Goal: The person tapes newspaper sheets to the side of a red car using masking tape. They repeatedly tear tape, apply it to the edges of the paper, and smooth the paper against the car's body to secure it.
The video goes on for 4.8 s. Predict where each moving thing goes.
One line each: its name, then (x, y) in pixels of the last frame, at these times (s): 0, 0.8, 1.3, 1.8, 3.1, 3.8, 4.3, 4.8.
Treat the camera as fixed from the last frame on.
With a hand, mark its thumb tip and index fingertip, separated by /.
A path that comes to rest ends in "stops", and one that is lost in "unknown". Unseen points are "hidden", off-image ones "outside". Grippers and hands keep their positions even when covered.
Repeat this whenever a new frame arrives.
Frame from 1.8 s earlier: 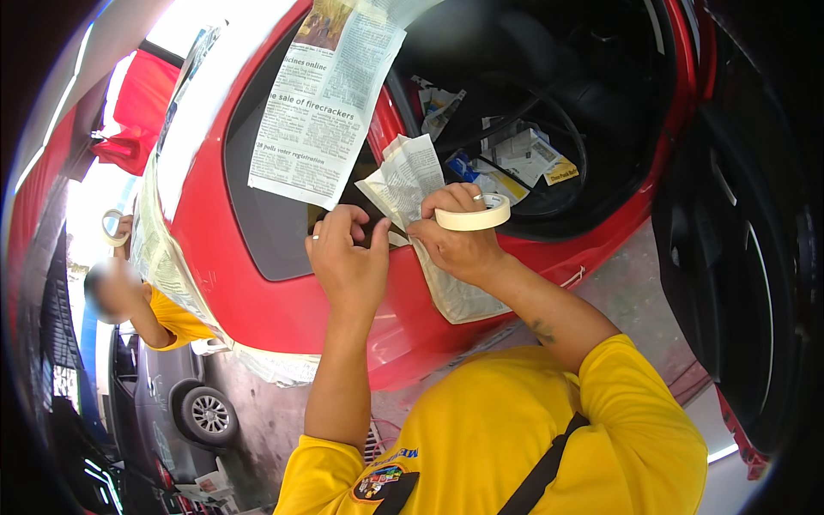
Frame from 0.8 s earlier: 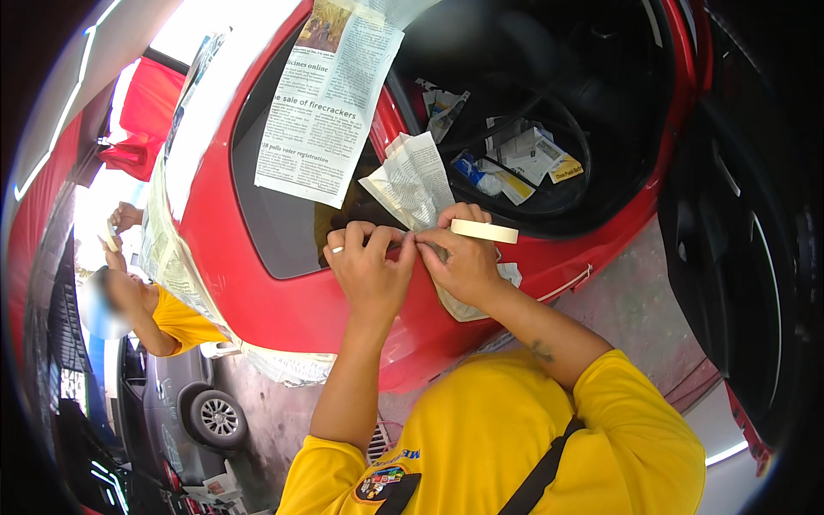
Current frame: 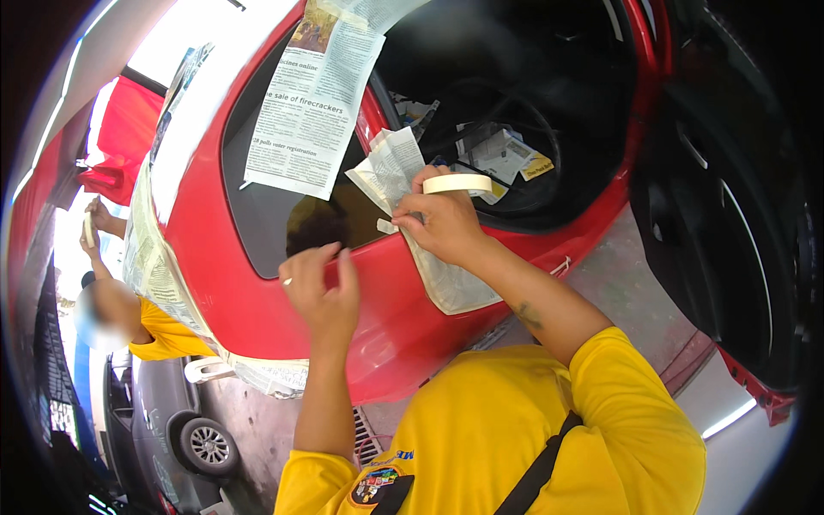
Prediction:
masking tape roll: (457, 185) hidden hidden hidden (675, 470) (627, 480) (608, 481) (661, 422)
red rear car door: (715, 225) (746, 219) (738, 193) (742, 221) (657, 225) (591, 187) stops
left hand: (350, 257)/(337, 244) (342, 342)/(306, 336) (445, 443)/(436, 428) (448, 468)/(437, 451) (441, 417)/(441, 398) (478, 425)/(483, 410) (486, 427)/(489, 413) (527, 439)/(524, 422)

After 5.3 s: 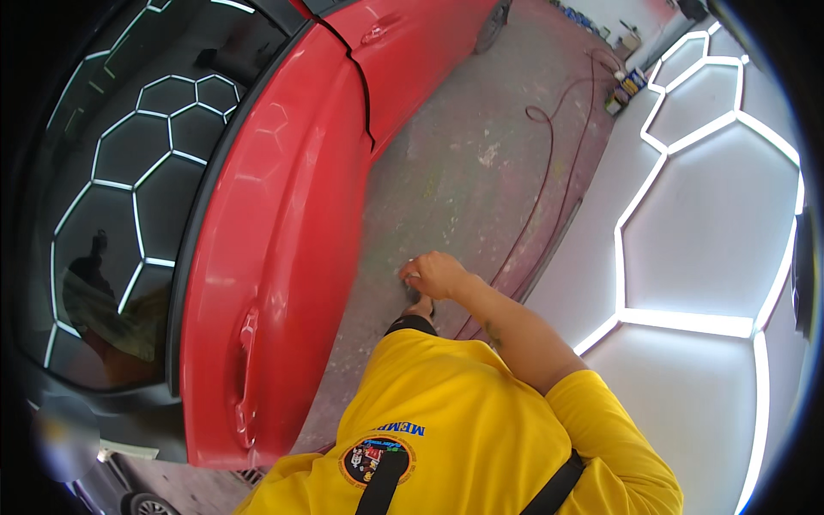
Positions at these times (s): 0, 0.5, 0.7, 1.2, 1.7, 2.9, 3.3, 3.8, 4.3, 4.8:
masking tape roll: (412, 279) (551, 258) (545, 196) (509, 56) (463, 30) (465, 35) (466, 29) outside outside (447, 126)
colorful newspaper advertisement strip: hidden outside outside outside outside outside outside outside (523, 9) (546, 199)
left hand: (358, 413)/(352, 410) (388, 152)/(384, 153) (381, 26)/(377, 28) outside outside outside outside outside (666, 16)/(677, 35) (666, 190)/(680, 206)
right hand: (412, 283)/(409, 277) (554, 231)/(558, 238) (558, 213)/(557, 214) (502, 56)/(499, 54) (454, 32)/(451, 31) (459, 34)/(455, 34) (459, 29)/(456, 29) outside (480, 7)/outside (491, 154)/(481, 158)

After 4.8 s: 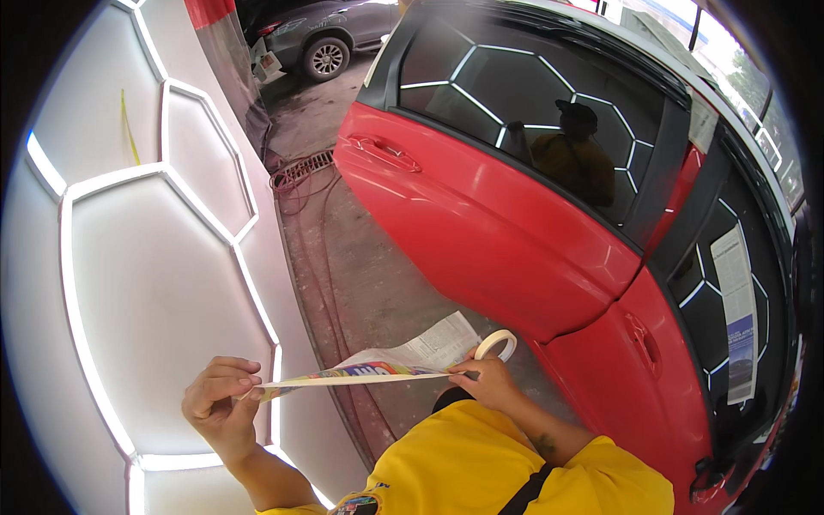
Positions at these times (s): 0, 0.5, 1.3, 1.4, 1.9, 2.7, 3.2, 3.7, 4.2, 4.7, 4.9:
masking tape roll: (496, 348) (369, 210) (344, 59) (337, 62) (195, 175) (204, 329) (330, 259) (424, 215) (478, 192) (456, 156) (450, 151)
red rear car door: (515, 174) (515, 174) (427, 110) (422, 104) (384, 174) (441, 292) (422, 194) stops
colorful newspaper advertisement strip: (367, 368) (270, 201) (298, 93) (301, 87) (326, 84) (341, 98) (367, 179) (430, 232) (472, 199) (452, 171) (451, 166)
left hand: (262, 383)/(240, 377) (184, 190)/(179, 192) (256, 70)/(256, 71) (271, 68)/(270, 67) (315, 65)/(315, 62) (337, 98)/(342, 95) (326, 148)/(328, 146) (378, 207)/(383, 203) (417, 187)/(418, 183) (415, 123)/(414, 121) (420, 124)/(420, 122)
right hand: (452, 379)/(452, 369) (339, 239)/(340, 235) (363, 66)/(363, 32) (358, 70)/(358, 36) (251, 179)/(240, 176) (268, 311)/(263, 338) (413, 207)/(405, 205) (498, 270)/(503, 273) (484, 185)/(486, 183) (452, 162)/(444, 147) (442, 155)/(437, 142)

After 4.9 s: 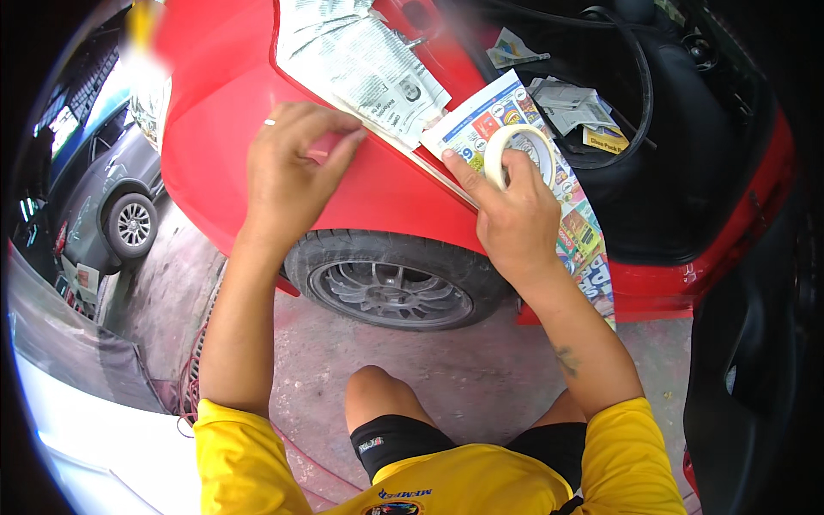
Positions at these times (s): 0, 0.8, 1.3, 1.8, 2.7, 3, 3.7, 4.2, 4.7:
masking tape roll: (519, 158) (506, 157) (542, 189) (532, 211) (543, 206) (546, 215) (541, 214) (566, 235) (559, 242)
colorful newspaper advertisement strip: (564, 200) (535, 185) (526, 179) (515, 183) (521, 181) (526, 182) (525, 183) (530, 191) (529, 191)
left hand: (355, 137)/(351, 128) (379, 181)/(405, 148) (381, 183)/(411, 144) (386, 183)/(406, 145) (415, 214)/(452, 180) (414, 214)/(455, 181) (448, 236)/(485, 206) (438, 225)/(472, 195) (460, 235)/(496, 215)
right hand: (483, 187)/(450, 156) (462, 190)/(434, 160) (500, 216)/(470, 188) (499, 233)/(471, 206) (509, 231)/(489, 204) (514, 243)/(496, 221) (510, 240)/(490, 213) (534, 256)/(526, 234) (532, 263)/(521, 242)

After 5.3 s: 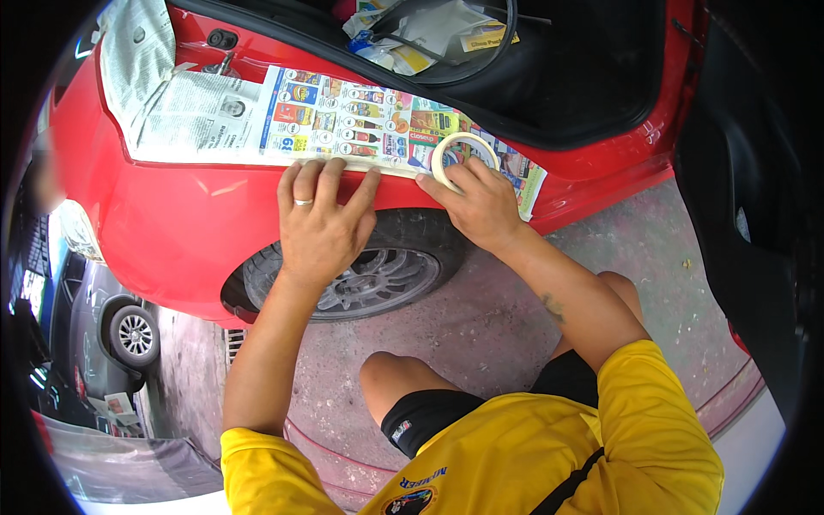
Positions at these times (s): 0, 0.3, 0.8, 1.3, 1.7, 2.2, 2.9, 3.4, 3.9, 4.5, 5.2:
masking tape roll: (465, 162) (466, 160) (494, 170) (490, 178) (491, 179) (550, 211) (523, 191) stops
left hand: (364, 205)/(378, 170) (395, 206)/(404, 176) (407, 212)/(416, 177) (410, 212)/(422, 177) (417, 209)/(433, 179) (439, 202)/(442, 182) (439, 183)/(436, 173) (441, 179)/(450, 174) (450, 189)/(451, 178) (466, 187)/(474, 175) (437, 186)/(438, 172)
right hand: (447, 194)/(423, 178) (447, 197)/(423, 180) (474, 198)/(464, 181) (470, 206)/(454, 185) (467, 203)/(454, 186) (507, 217)/(517, 193) (506, 212)/(497, 201) (498, 212)/(483, 200) (495, 210)/(484, 197) (495, 210)/(482, 196) (502, 210)/(485, 194)

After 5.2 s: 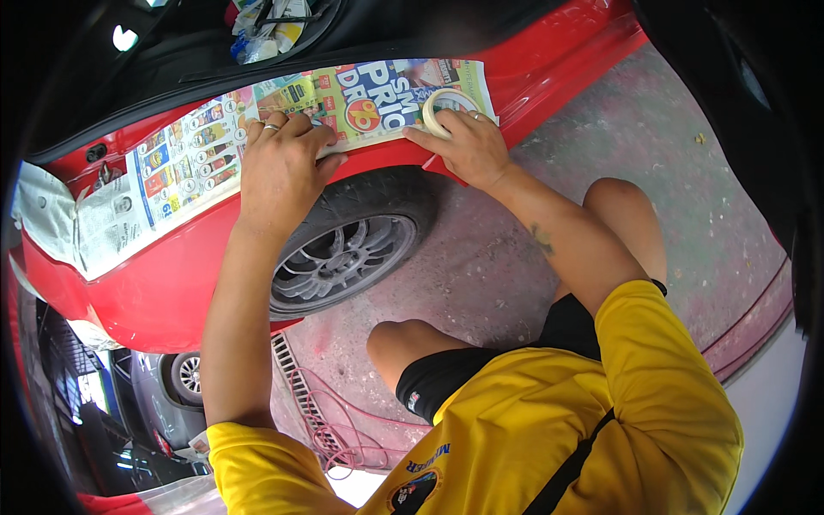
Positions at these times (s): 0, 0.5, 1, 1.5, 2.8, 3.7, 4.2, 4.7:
masking tape roll: (451, 115) (454, 115) (500, 109) (492, 150) (498, 145) (510, 142) stops
left hand: (332, 156)/(325, 142) (345, 149)/(340, 137) (389, 136)/(379, 123) (390, 137)/(385, 120) (408, 134)/(404, 113) (443, 127)/(443, 98) (444, 128)/(446, 99) (361, 142)/(354, 111)
right hand: (438, 141)/(408, 133) (442, 140)/(410, 131) (477, 124)/(464, 103) (474, 112)/(469, 115) (456, 126)/(460, 128) (458, 130)/(473, 132) (465, 149)/(463, 130) (463, 158)/(466, 129)

